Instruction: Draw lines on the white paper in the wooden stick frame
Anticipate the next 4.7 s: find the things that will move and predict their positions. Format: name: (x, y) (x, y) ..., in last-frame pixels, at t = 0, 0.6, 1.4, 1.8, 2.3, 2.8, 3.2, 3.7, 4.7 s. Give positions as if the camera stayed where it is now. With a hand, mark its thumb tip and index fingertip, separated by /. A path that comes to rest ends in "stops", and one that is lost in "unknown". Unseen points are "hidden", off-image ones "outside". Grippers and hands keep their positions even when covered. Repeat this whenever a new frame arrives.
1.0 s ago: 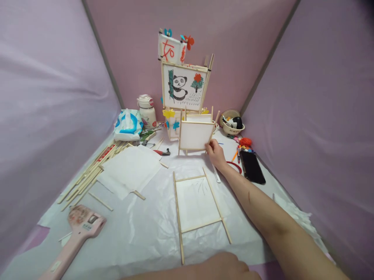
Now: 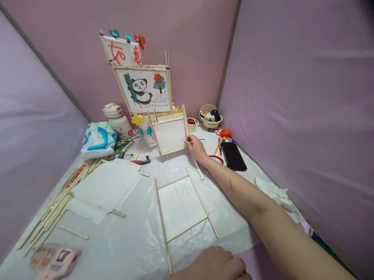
stick and white paper double-panel frame: (171, 134) (176, 146) (187, 138) (190, 117) (125, 126) (138, 140) stops
left hand: outside outside outside/(236, 272) (243, 274)/(235, 269) unknown
right hand: (186, 142)/(185, 141) (197, 131)/(197, 131) (198, 136)/(197, 131) (201, 118)/(202, 114) (142, 134)/(145, 130) (144, 151)/(149, 145) (177, 137)/(176, 137) (185, 143)/(185, 139) (197, 144)/(195, 143)

